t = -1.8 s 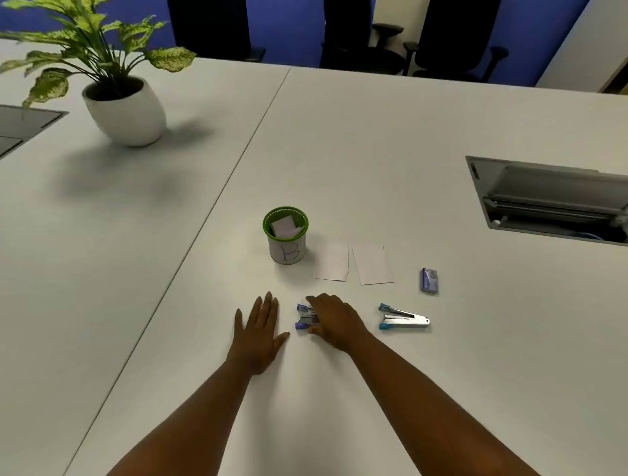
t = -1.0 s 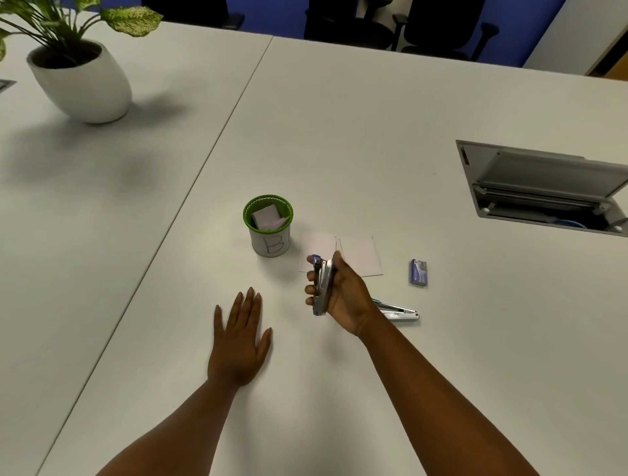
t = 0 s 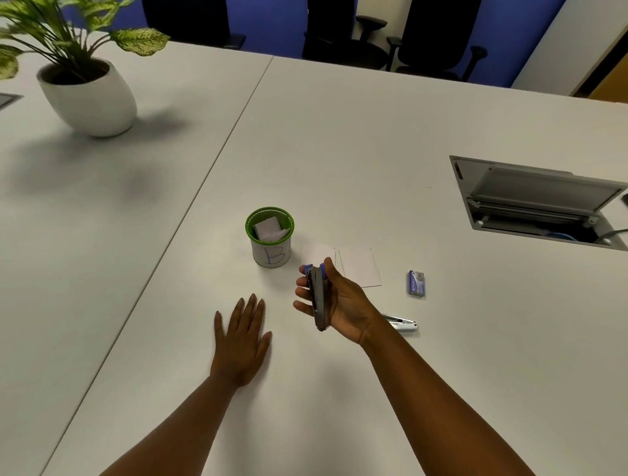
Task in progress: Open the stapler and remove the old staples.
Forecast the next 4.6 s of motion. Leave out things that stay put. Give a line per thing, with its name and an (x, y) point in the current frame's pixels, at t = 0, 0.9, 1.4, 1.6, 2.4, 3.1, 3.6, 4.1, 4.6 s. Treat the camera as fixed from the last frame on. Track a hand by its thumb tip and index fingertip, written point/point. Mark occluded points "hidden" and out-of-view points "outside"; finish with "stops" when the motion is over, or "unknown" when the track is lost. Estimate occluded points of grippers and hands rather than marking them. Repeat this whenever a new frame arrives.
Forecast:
metal stapler with dark blue tips: (319, 296) (321, 295) (308, 295) (304, 293) (301, 286) (283, 293) (294, 301) (300, 314) (302, 319)
left hand: (269, 327)/(258, 298) (304, 266)/(316, 271) (289, 267)/(305, 270) (287, 264)/(302, 265) (276, 262)/(283, 251) (242, 246)/(262, 247) (264, 243)/(286, 247) (275, 252)/(299, 252) (282, 256)/(307, 263)
right hand: (325, 261)/(297, 272) (324, 258)/(309, 266) (310, 255)/(312, 259) (301, 253)/(308, 256) (310, 246)/(316, 255) (295, 325)/(306, 312) (301, 268)/(289, 249) (292, 268)/(284, 251) (295, 277)/(292, 276)

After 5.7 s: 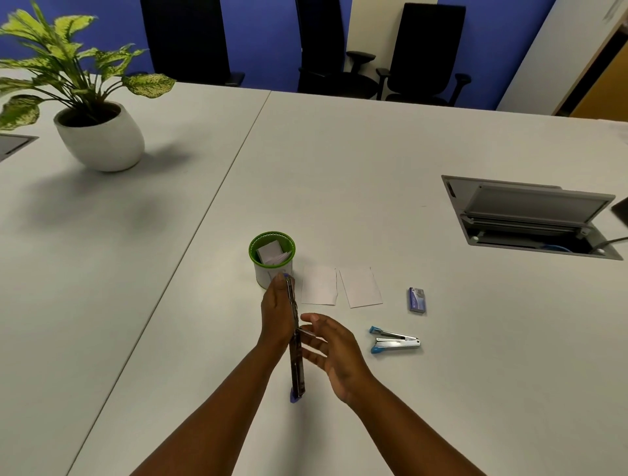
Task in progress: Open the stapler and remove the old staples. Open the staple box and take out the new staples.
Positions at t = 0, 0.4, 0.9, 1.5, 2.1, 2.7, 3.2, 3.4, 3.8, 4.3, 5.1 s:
metal stapler with dark blue tips: (295, 339) (296, 341) (297, 355) (291, 351) (310, 331) (308, 328) (317, 329) stops
tiny clump of staples: hidden hidden hidden hidden hidden (336, 353) (330, 324) (328, 313) (284, 251) hidden hidden
left hand: (276, 275)/(294, 276) (323, 293)/(316, 300) (312, 293)/(310, 301) (258, 307)/(273, 318) (264, 317)/(274, 314) (253, 318)/(253, 319) (271, 273)/(255, 253) (270, 272)/(259, 260) (274, 269)/(261, 260) (274, 272)/(261, 263) (262, 282)/(242, 266)
right hand: (309, 317)/(300, 315) (313, 331)/(300, 329) (317, 346)/(302, 339) (333, 355)/(332, 340) (331, 337)/(329, 326) (338, 327)/(336, 314) (327, 345)/(323, 343) (327, 314)/(325, 311) (287, 249)/(285, 244) (284, 243)/(280, 240) (404, 296)/(425, 291)

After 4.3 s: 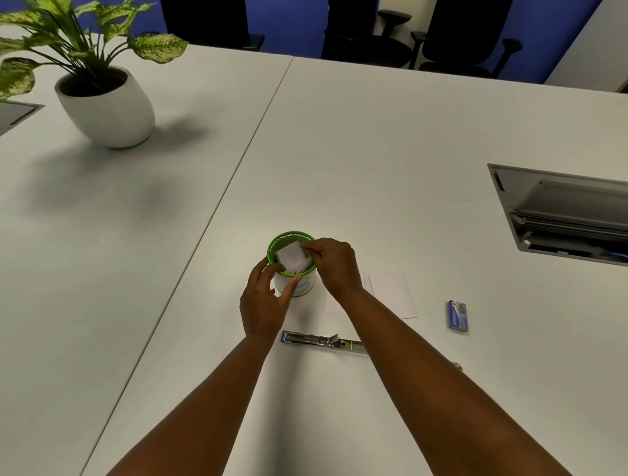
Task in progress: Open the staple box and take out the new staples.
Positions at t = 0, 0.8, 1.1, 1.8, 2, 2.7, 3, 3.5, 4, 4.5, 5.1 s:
small blue and white staple box: (457, 315) (457, 309) (455, 311) (372, 316) (363, 315) (358, 317) (359, 322) (356, 325) stops
left hand: (297, 279)/(282, 266) (283, 289)/(261, 269) (265, 314)/(266, 296) (296, 304)/(312, 301) (340, 305)/(365, 305) (339, 314)/(350, 310) (340, 318)/(350, 311) (376, 337)/(374, 314) (365, 337)/(370, 319) stops
right hand: (310, 245)/(305, 241) (444, 312)/(469, 307) (451, 319)/(469, 317) (376, 328)/(390, 304) (370, 331)/(382, 305) (374, 324)/(378, 300) (383, 321)/(383, 306) (374, 328)/(376, 307) (382, 335)/(379, 310) (392, 326)/(391, 315) (387, 322)/(382, 321)

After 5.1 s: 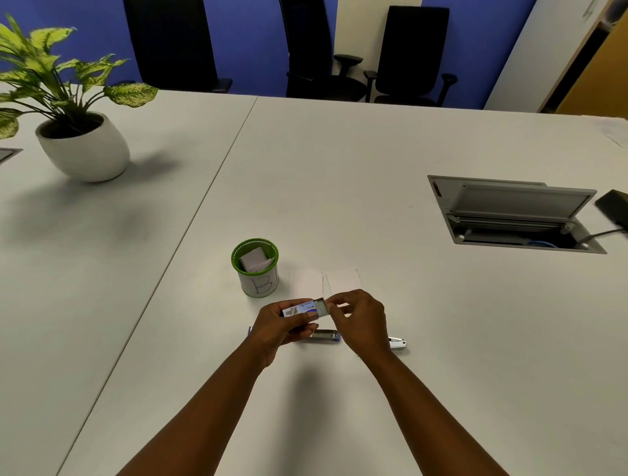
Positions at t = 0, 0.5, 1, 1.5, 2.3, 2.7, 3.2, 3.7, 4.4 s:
small blue and white staple box: (303, 309) (307, 314) (306, 316) (302, 317) (306, 317) (307, 317) (293, 312) (280, 310) (299, 313)
silver strip of staples: hidden hidden hidden hidden hidden hidden (354, 303) (326, 373) (328, 374)
left hand: (314, 315)/(315, 302) (317, 319)/(319, 306) (315, 320)/(318, 309) (309, 321)/(314, 311) (317, 322)/(320, 311) (317, 322)/(320, 311) (304, 317)/(305, 306) (290, 315)/(290, 304) (310, 316)/(312, 305)
right hand: (331, 302)/(328, 302) (336, 308)/(331, 310) (333, 308)/(326, 303) (335, 324)/(325, 318) (329, 313)/(334, 310) (335, 310)/(327, 304) (355, 307)/(356, 299) (325, 375)/(327, 364) (331, 310)/(329, 302)

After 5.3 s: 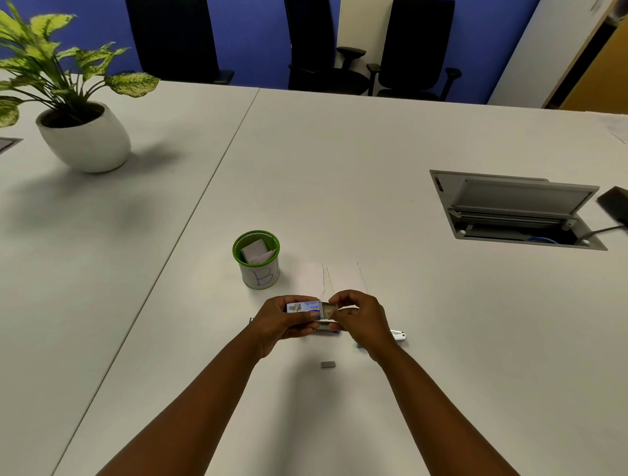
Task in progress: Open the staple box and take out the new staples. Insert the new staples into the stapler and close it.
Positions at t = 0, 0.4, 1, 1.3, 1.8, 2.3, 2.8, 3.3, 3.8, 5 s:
metal stapler with dark blue tips: (323, 328) (323, 328) (323, 328) (323, 328) (323, 328) (323, 328) (323, 328) (323, 328) (323, 328) (288, 299)
small blue and white staple box: (305, 309) (307, 311) (309, 311) (308, 310) (311, 310) (314, 317) (384, 288) (395, 292) stops
left hand: (316, 315)/(318, 302) (317, 315)/(320, 304) (320, 315)/(323, 305) (318, 312)/(321, 302) (324, 313)/(325, 300) (315, 309)/(321, 301) (228, 307)/(229, 287) (228, 311)/(231, 290) (226, 311)/(229, 289) (264, 329)/(259, 320)
right hand: (331, 312)/(329, 303) (331, 304)/(325, 301) (326, 307)/(329, 304) (328, 306)/(330, 300) (329, 306)/(333, 301) (316, 327)/(319, 302) (382, 299)/(392, 291) (389, 298)/(400, 301) (388, 294)/(404, 296) (326, 333)/(317, 330)

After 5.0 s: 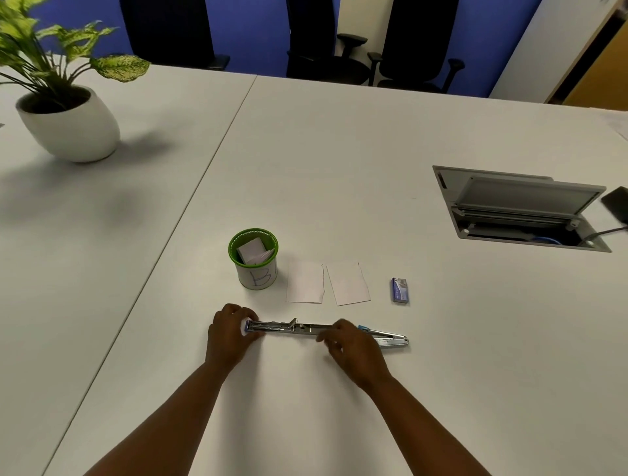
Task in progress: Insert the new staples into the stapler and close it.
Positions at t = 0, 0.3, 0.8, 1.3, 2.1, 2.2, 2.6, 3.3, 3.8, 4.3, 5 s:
metal stapler with dark blue tips: (293, 328) (292, 328) (292, 319) (293, 307) (317, 332) (317, 332) (320, 331) (322, 336) (325, 340) (324, 341) (326, 347)
left hand: (261, 332)/(255, 322) (260, 333)/(256, 324) (255, 323)/(255, 307) (252, 289)/(259, 282) (292, 313)/(291, 300) (291, 318)/(292, 299) (286, 306)/(290, 297) (292, 317)/(292, 297) (291, 318)/(294, 298) stops
right hand: (326, 338)/(317, 335) (318, 326)/(320, 310) (321, 328)/(319, 323) (329, 316)/(319, 316) (306, 308)/(302, 297) (304, 312)/(300, 301) (308, 313)/(306, 301) (305, 316)/(304, 308) (352, 310)/(314, 319) (349, 310)/(304, 310) (342, 313)/(297, 314)

